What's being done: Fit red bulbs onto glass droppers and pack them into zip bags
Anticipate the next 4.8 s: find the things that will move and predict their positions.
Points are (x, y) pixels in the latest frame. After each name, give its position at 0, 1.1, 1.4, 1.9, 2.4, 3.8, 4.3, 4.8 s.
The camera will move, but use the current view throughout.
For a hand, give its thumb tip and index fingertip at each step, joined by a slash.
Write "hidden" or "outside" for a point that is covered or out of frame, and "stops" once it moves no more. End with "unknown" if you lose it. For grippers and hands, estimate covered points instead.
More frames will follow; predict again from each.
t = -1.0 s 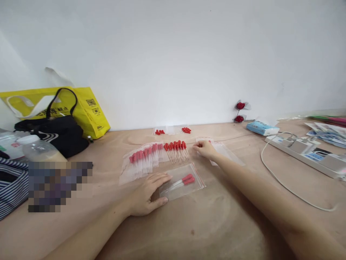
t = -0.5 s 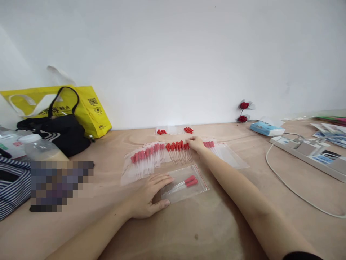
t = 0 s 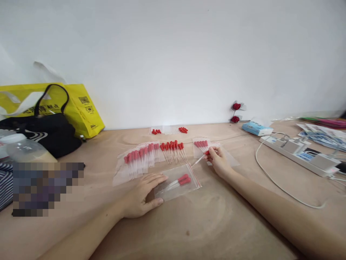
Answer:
glass dropper with red bulb: (202, 157) (176, 178) stops
glass dropper with red bulb: (183, 150) (183, 150) (183, 150) (182, 149) (199, 156) hidden (174, 175) (174, 175)
right hand: (209, 147)/(210, 151) (190, 157)/(192, 160) (183, 146)/(183, 144) (178, 147)/(179, 145) (202, 146)/(204, 145) unknown

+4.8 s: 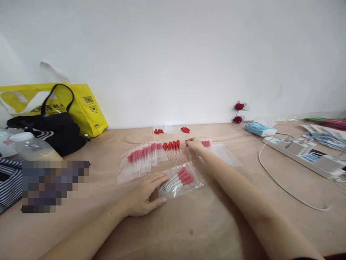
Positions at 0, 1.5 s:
glass dropper with red bulb: (188, 148) (212, 166)
right hand: (186, 142)/(186, 141) (215, 160)/(218, 159)

